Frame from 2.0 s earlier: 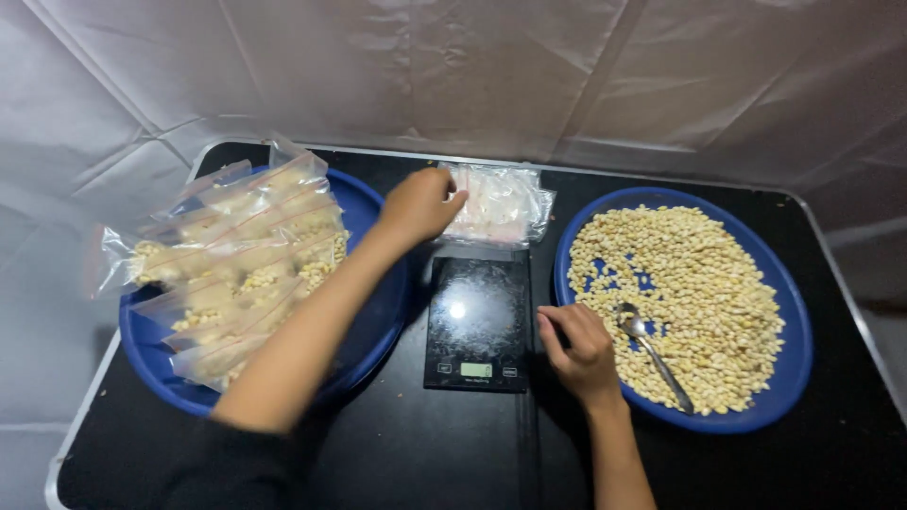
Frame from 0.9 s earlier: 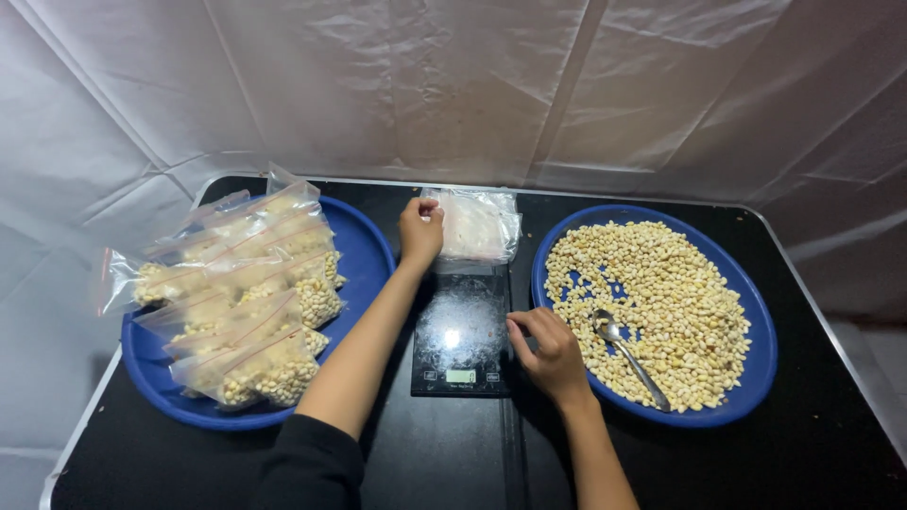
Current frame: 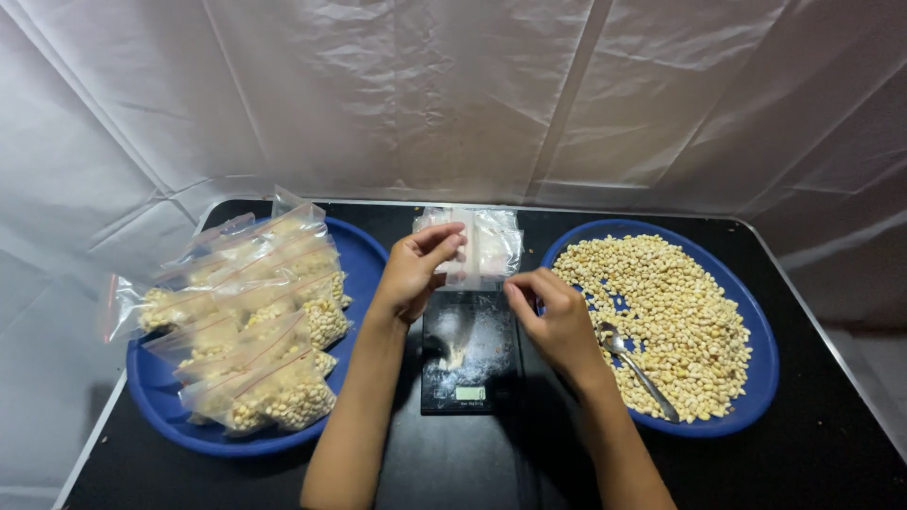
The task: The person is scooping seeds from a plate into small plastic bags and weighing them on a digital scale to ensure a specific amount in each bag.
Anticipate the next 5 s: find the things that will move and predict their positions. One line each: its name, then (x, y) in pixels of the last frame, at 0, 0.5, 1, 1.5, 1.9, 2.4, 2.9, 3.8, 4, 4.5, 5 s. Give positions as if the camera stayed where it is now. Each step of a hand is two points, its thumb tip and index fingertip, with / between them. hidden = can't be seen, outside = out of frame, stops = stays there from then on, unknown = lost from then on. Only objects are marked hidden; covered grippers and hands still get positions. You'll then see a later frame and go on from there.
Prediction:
small clear zip bag: (472, 255) (491, 237) (473, 225) (458, 217) (467, 210) (480, 217) (487, 232) (487, 234) (488, 240) (482, 232) (475, 234)
left hand: (461, 236)/(461, 225) (476, 247)/(464, 227) (491, 252)/(479, 241) (486, 249)/(495, 237) (490, 250)/(496, 238) (493, 250)/(495, 239) (479, 246)/(483, 242) (483, 249)/(481, 239) (468, 246)/(470, 236) (454, 240)/(462, 234) (459, 247)/(453, 229)
right hand: (504, 288)/(502, 286) (503, 256)/(498, 257) (481, 254)/(486, 245) (490, 251)/(492, 241) (489, 249)/(496, 239) (495, 246)/(493, 245) (489, 247)/(494, 241) (496, 247)/(504, 234) (507, 244)/(512, 242) (497, 254)/(473, 251) (490, 255)/(475, 261)

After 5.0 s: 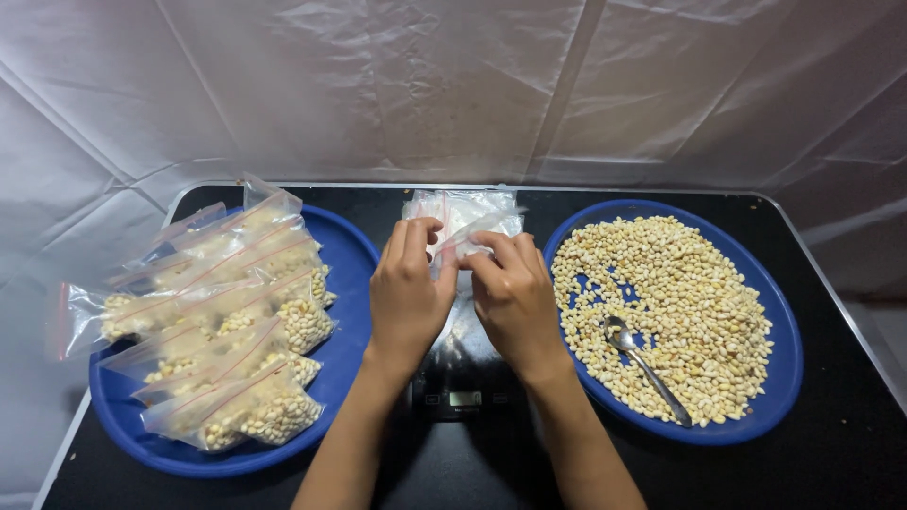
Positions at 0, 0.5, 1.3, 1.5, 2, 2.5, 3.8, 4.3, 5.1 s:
small clear zip bag: (465, 238) (470, 239) (470, 242) (472, 245) (466, 263) (466, 254) (454, 231) (470, 219) (486, 217)
left hand: (446, 253)/(438, 232) (462, 256)/(449, 264) (441, 255)/(437, 264) (462, 264)/(452, 252) (466, 293)/(453, 200) (415, 219)/(420, 222) (384, 212)/(403, 204) (417, 224)/(416, 213) (421, 224)/(428, 227)
right hand: (483, 263)/(465, 270) (478, 264)/(485, 257) (504, 242)/(505, 234) (510, 244)/(498, 230) (487, 265)/(474, 237) (489, 270)/(497, 232) (501, 263)/(516, 224) (522, 247)/(532, 223) (537, 248)/(548, 226)

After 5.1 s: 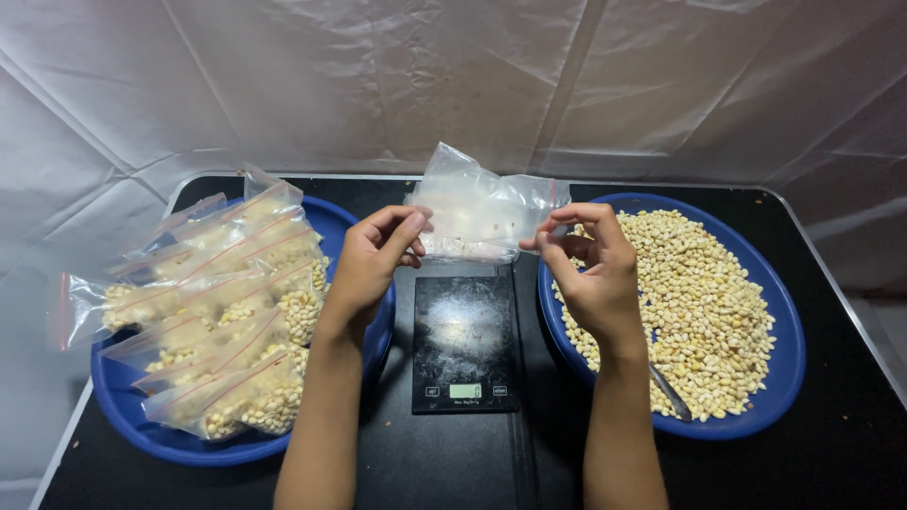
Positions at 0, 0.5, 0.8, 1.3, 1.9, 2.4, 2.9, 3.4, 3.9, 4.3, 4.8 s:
small clear zip bag: (489, 207) (487, 210) (478, 217) (458, 273) (498, 292) (504, 292) (465, 259) (458, 249) (464, 266) (460, 287) (473, 296)
metal spoon: (658, 377) (658, 377) (658, 377) (658, 377) (658, 377) (658, 377) (658, 377) (649, 356) (652, 350) (739, 264) (690, 271)
left hand: (424, 214)/(430, 217) (426, 217)/(428, 227) (461, 249)/(426, 177) (504, 286)/(452, 210) (500, 291)/(507, 251) (518, 293)/(525, 253) (510, 285)/(463, 215) (497, 255)/(461, 204) (505, 284)/(467, 217) (498, 298)/(467, 238) (508, 322)/(477, 257)
right hand: (541, 239)/(552, 216) (536, 245)/(547, 222) (525, 254)/(528, 230) (485, 319)/(486, 316) (502, 292)/(505, 231) (507, 276)/(506, 232) (630, 271)/(657, 235) (661, 371)/(668, 370) (645, 358)/(657, 364) (724, 268)/(726, 271) (669, 271)/(671, 273)

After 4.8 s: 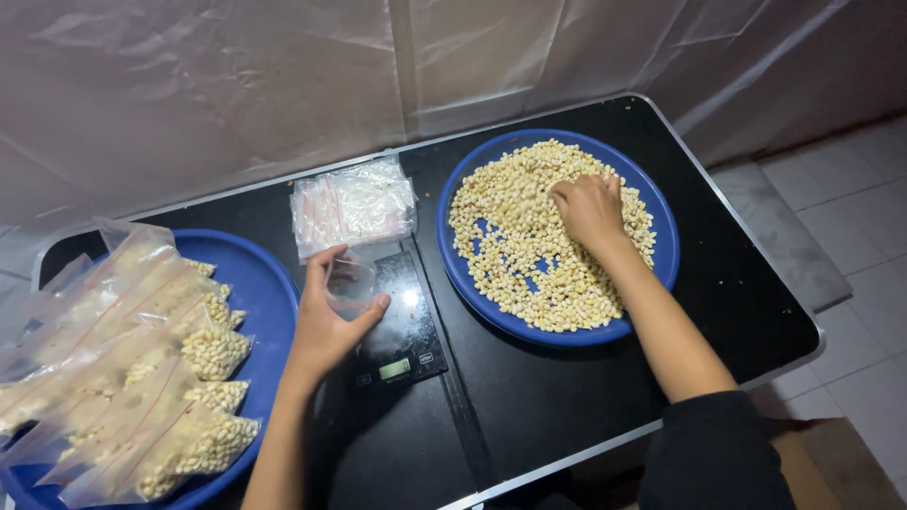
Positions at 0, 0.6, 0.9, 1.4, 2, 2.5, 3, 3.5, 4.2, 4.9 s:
small clear zip bag: (351, 288) (372, 296) (372, 288) (394, 279) (389, 275) (359, 287) (362, 283) (367, 280) (375, 288) (348, 299)
metal spoon: (556, 200) (547, 213) (540, 216) (504, 223) (378, 272) (541, 209) (515, 240) (505, 234) (413, 243) (448, 224)
left hand: (391, 301)/(346, 248) (409, 302)/(361, 255) (406, 297)/(359, 252) (425, 291)/(381, 247) (415, 288)/(371, 245) (394, 298)/(343, 255) (400, 296)/(348, 253) (398, 289)/(354, 250) (404, 297)/(363, 252) (381, 319)/(339, 264)
right hand: (552, 200)/(555, 201) (550, 209)/(547, 210) (547, 213)/(545, 212) (514, 218)/(507, 215) (400, 255)/(403, 257) (569, 193)/(576, 207) (515, 244)/(517, 240) (510, 229)/(512, 228) (429, 233)/(434, 232) (491, 212)/(503, 219)

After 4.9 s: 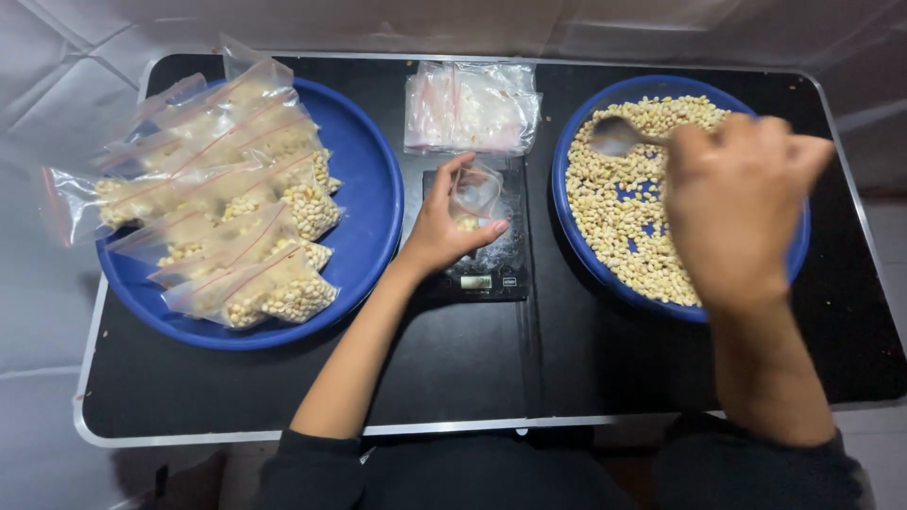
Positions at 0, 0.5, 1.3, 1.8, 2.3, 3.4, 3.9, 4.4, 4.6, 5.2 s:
small clear zip bag: (475, 198) (476, 203) (492, 205) (492, 210) (481, 206) (480, 209) (487, 207) (496, 206) (498, 206) (490, 204)
metal spoon: (655, 140) (684, 249) (665, 202) (590, 181) (557, 173) (712, 197) (664, 194) (676, 191) (655, 186) (530, 190)
left hand: (504, 228)/(474, 159) (459, 208)/(471, 162) (514, 233)/(490, 167) (510, 236)/(490, 167) (503, 233)/(480, 166) (507, 233)/(482, 169) (513, 232)/(490, 169) (521, 228)/(497, 169) (518, 228)/(497, 171) (512, 231)/(489, 164)
right hand: (681, 145)/(688, 157) (689, 248)/(695, 247) (664, 200)/(660, 196) (602, 179)/(594, 178) (570, 185)/(573, 184) (721, 211)/(721, 211) (661, 200)/(656, 197) (685, 196)/(677, 194) (669, 188)/(660, 185) (544, 198)/(553, 198)

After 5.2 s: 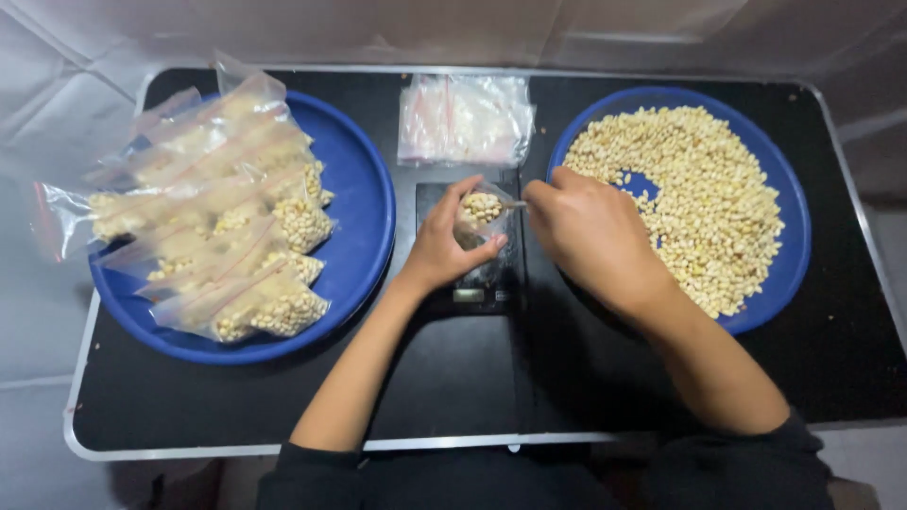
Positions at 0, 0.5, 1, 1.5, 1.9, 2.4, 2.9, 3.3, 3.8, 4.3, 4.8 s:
metal spoon: (520, 204) (633, 187) (682, 178) (640, 190) (643, 193) (666, 192) (623, 194) (541, 201) (523, 191) (706, 153) (642, 164)
left hand: (503, 245)/(480, 177) (464, 238)/(472, 183) (451, 231)/(469, 180) (449, 238)/(471, 187) (482, 258)/(467, 185) (507, 239)/(480, 184) (512, 237)/(489, 184) (505, 242)/(481, 180) (503, 238)/(476, 176) stops
right hand: (534, 213)/(543, 213) (654, 198)/(656, 190) (696, 186)/(697, 184) (643, 195)/(641, 191) (652, 196)/(646, 194) (673, 197)/(664, 197) (635, 192)/(625, 192) (546, 200)/(554, 202) (544, 204)/(548, 202) (721, 157)/(728, 158) (649, 166)/(650, 164)

